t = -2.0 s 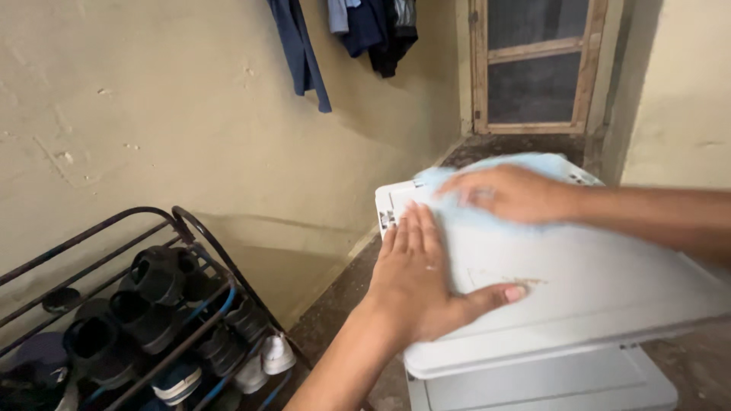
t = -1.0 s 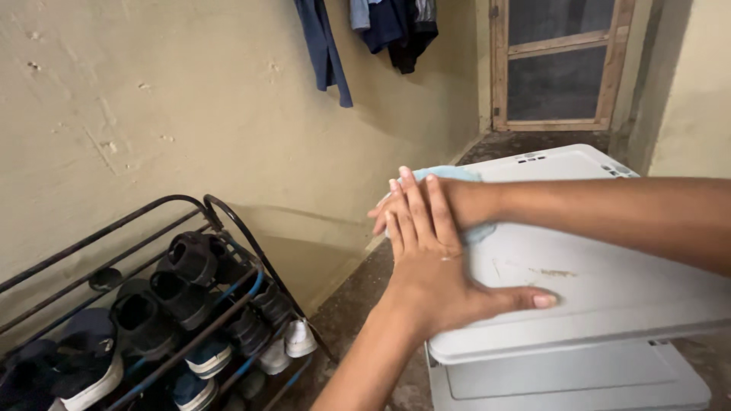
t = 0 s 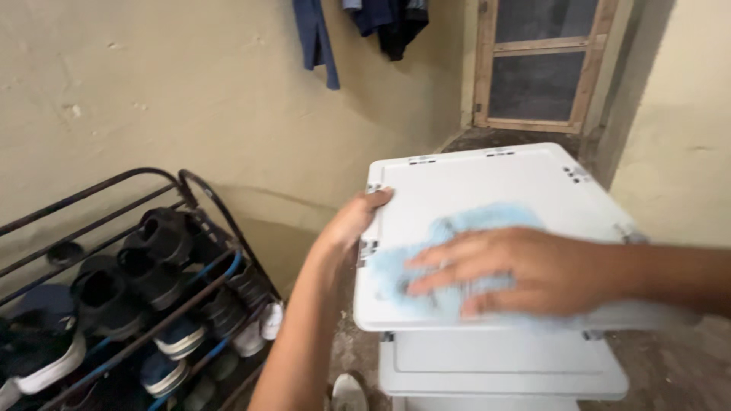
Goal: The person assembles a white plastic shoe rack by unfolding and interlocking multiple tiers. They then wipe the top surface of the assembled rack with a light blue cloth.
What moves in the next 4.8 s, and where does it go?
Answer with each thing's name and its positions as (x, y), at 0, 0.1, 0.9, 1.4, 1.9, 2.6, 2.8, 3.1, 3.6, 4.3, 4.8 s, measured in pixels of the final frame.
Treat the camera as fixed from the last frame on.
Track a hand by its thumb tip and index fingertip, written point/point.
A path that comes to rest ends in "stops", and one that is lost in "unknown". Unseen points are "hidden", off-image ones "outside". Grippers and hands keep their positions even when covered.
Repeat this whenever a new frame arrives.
light blue cloth: (463, 260) (470, 204) (439, 204) (440, 240) (441, 169) (449, 239) (487, 161) (436, 166) (485, 225) (402, 216) (559, 216)
left hand: (392, 193)/(411, 200) (404, 192)/(423, 196) (362, 183)/(405, 186) (383, 185)/(405, 188) (383, 186)/(414, 192) (372, 190)/(407, 198) (379, 193)/(413, 193) (378, 196)/(412, 206) (374, 192)/(410, 197) (391, 214)/(401, 207) (376, 201)/(413, 208)
right hand: (460, 293)/(416, 266) (443, 223)/(417, 204) (405, 215)/(397, 212) (413, 243)/(399, 243) (406, 174)/(405, 170) (425, 240)/(422, 235) (456, 163)/(451, 163) (407, 166)/(397, 162) (478, 241)/(469, 232) (393, 221)/(385, 214) (523, 234)/(516, 224)

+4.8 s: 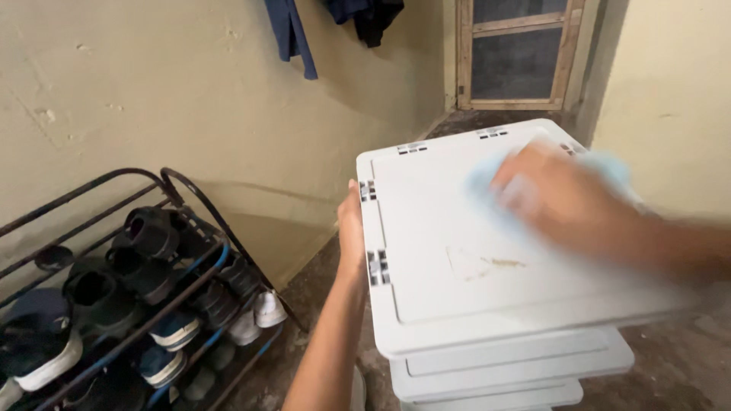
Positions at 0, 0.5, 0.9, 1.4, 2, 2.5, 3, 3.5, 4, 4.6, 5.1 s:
light blue cloth: (537, 192) (414, 261) (588, 190) (554, 172) (548, 150) (586, 172) (580, 170) (549, 138) (524, 123) (540, 129) (439, 164)
left hand: (356, 185)/(394, 190) (372, 180)/(402, 188) (371, 158)/(384, 164) (489, 252)/(439, 198) (494, 248)/(444, 192) (501, 248)/(452, 190) (505, 249)/(454, 191) (510, 258)/(461, 193) (511, 265)/(462, 196) (525, 270)/(473, 195) (387, 177)/(386, 183)
right hand: (502, 212)/(495, 202) (399, 284)/(391, 273) (557, 196)/(552, 182) (539, 183)/(530, 173) (536, 149)/(528, 145) (574, 175)/(558, 166) (567, 163)/(561, 156) (541, 137)/(541, 134) (491, 139)/(486, 132) (509, 142)/(501, 136) (411, 177)/(400, 165)

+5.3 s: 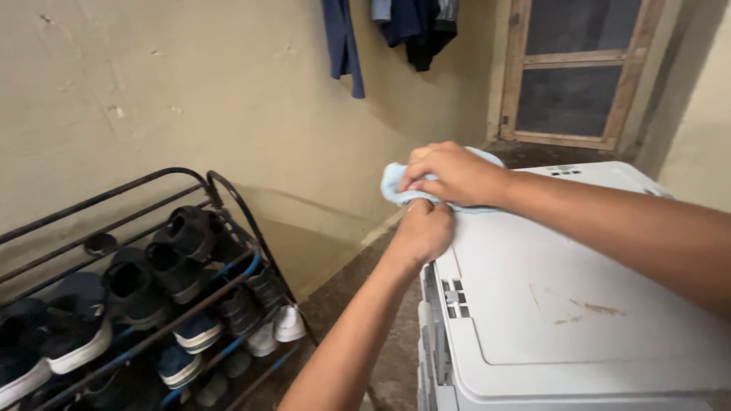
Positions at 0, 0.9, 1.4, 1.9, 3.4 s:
light blue cloth: (434, 183) (442, 181) (494, 175) (509, 169) (698, 204)
left hand: (444, 196)/(439, 196) (475, 204)/(460, 185) (463, 216)/(459, 206) (456, 212)/(456, 204) (442, 209)/(436, 212)
right hand: (419, 188)/(407, 185) (427, 177)/(417, 175) (470, 180)/(464, 173) (491, 171)/(480, 166) (668, 185)/(661, 179)

